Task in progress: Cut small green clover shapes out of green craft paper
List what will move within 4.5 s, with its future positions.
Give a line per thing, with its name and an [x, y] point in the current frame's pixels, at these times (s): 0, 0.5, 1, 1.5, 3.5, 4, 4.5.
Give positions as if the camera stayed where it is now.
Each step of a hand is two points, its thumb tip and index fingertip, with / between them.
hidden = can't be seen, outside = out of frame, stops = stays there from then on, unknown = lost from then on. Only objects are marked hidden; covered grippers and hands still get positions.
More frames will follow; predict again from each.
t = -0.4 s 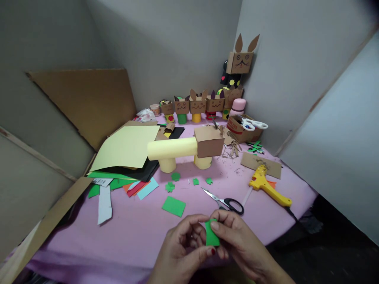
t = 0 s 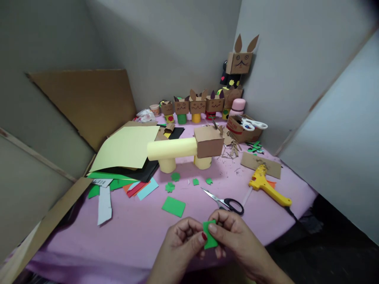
small green paper piece: [210, 234] [206, 230] [206, 229] [200, 224] [181, 207] [190, 216] [192, 214]
black-handled scissors: [223, 202] [223, 202] [223, 202] [223, 202] hidden [207, 247] [210, 243]
left hand: [209, 232]/[205, 236] [203, 231]/[203, 244] [202, 228]/[201, 242] [199, 223]/[195, 236] [182, 210]/[181, 217] [190, 215]/[188, 224] [191, 217]/[189, 225]
right hand: [207, 224]/[210, 232] [204, 223]/[212, 238] [212, 213]/[212, 232] [209, 221]/[211, 231] unknown

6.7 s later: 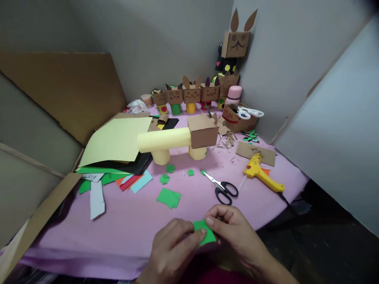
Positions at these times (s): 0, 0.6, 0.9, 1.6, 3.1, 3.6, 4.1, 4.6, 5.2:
small green paper piece: [205, 232] [201, 221] [201, 222] [200, 218] [197, 203] stops
left hand: [195, 240]/[210, 231] [199, 226]/[196, 233] [200, 224]/[197, 222] [200, 222]/[197, 225] [196, 204]/[197, 205] [196, 204]/[196, 207] [196, 202]/[197, 209] [196, 206]/[198, 216] [196, 202]/[194, 215]
right hand: [203, 218]/[205, 226] [204, 218]/[202, 224] [205, 221]/[201, 224] [204, 218]/[205, 230] [200, 201]/[201, 211] [200, 203]/[201, 213] [198, 207]/[200, 216] [200, 205]/[201, 217] [204, 202]/[205, 214]

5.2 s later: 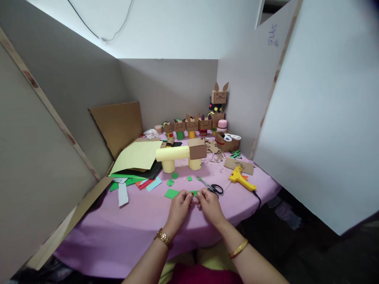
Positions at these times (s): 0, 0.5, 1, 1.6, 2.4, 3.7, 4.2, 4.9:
small green paper piece: [195, 193] [194, 193] [194, 193] [194, 194] [195, 194] [193, 198] [194, 194] [195, 203]
right hand: [198, 192]/[198, 201] [196, 196]/[197, 202] [197, 194]/[198, 200] [196, 195]/[197, 203] [197, 195]/[198, 201] [195, 197]/[197, 204] [196, 195]/[198, 202] [195, 202]/[199, 208]

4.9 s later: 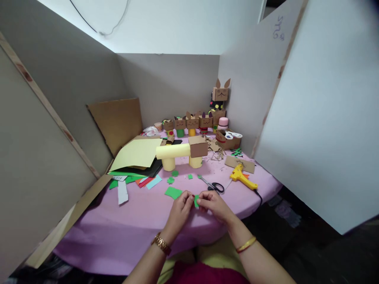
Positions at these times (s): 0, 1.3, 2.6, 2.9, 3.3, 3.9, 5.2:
left hand: [193, 195]/[193, 204] [195, 203]/[197, 204] [195, 199]/[193, 203] [195, 200]/[194, 204] [194, 200]/[194, 199] stops

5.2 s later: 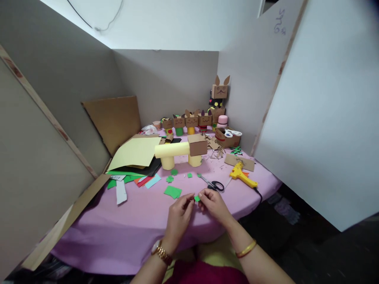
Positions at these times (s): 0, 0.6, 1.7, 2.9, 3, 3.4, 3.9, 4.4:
left hand: [193, 201]/[197, 198] [197, 203]/[199, 198] [195, 203]/[197, 199] [193, 204]/[197, 202] [193, 203]/[197, 203] [194, 200]/[197, 201] [194, 199]/[193, 209] [195, 201]/[194, 211]

